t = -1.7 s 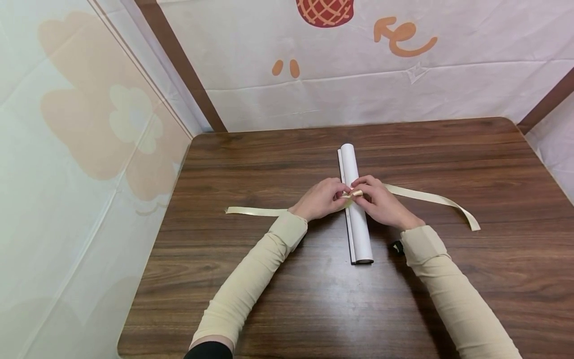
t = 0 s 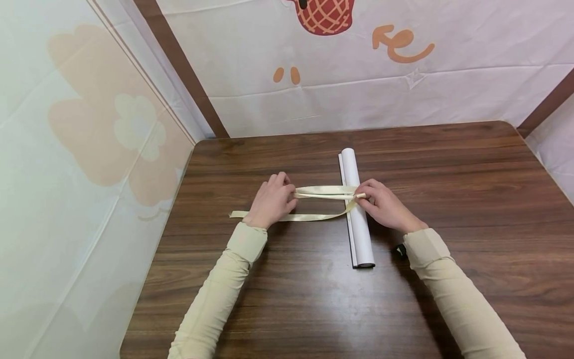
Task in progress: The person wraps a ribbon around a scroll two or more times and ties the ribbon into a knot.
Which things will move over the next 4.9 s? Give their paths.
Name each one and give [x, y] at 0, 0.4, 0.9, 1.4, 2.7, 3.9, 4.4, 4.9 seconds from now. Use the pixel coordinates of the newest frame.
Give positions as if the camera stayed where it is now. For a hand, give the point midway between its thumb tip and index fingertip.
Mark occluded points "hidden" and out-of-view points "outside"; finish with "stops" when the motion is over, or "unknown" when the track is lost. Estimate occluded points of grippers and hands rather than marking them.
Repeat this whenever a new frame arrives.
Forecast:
cream satin ribbon: [330, 194] [328, 194] [334, 193] [330, 210] [353, 213] [350, 214] [354, 206] [354, 206]
left hand: [283, 199] [266, 189] [267, 203] [264, 239] [333, 278] [367, 289] [339, 208] [349, 197]

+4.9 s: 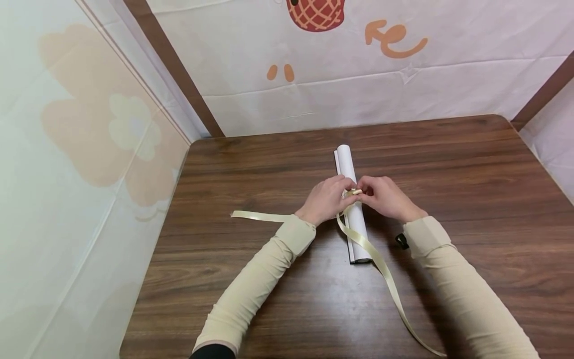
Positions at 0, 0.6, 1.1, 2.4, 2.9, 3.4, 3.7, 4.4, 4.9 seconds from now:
right hand: [345, 195] [347, 196] [347, 195] [359, 237] [369, 236] [358, 222] [353, 209] [347, 197] [349, 198]

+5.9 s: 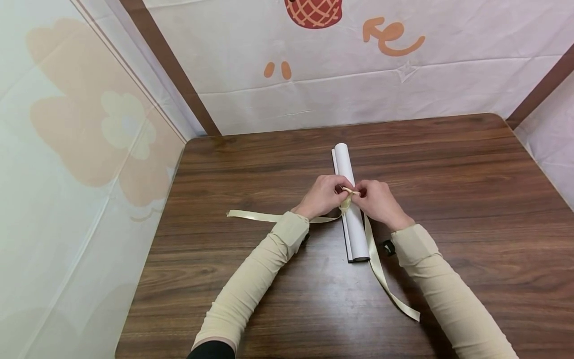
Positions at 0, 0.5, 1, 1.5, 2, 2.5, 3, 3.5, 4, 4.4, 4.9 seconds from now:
left hand: [337, 192] [334, 192] [329, 191] [321, 192] [317, 190] [315, 189] [323, 192] [314, 189] [305, 191] [318, 192] [311, 194]
right hand: [341, 195] [351, 194] [354, 195] [359, 193] [364, 187] [369, 188] stops

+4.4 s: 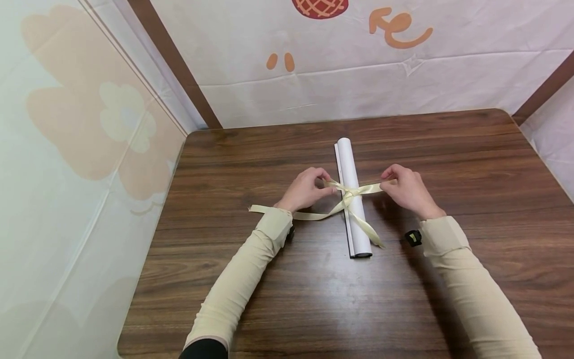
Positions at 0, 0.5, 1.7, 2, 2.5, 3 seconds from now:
left hand: [320, 188] [314, 190] [304, 185] [302, 186] stops

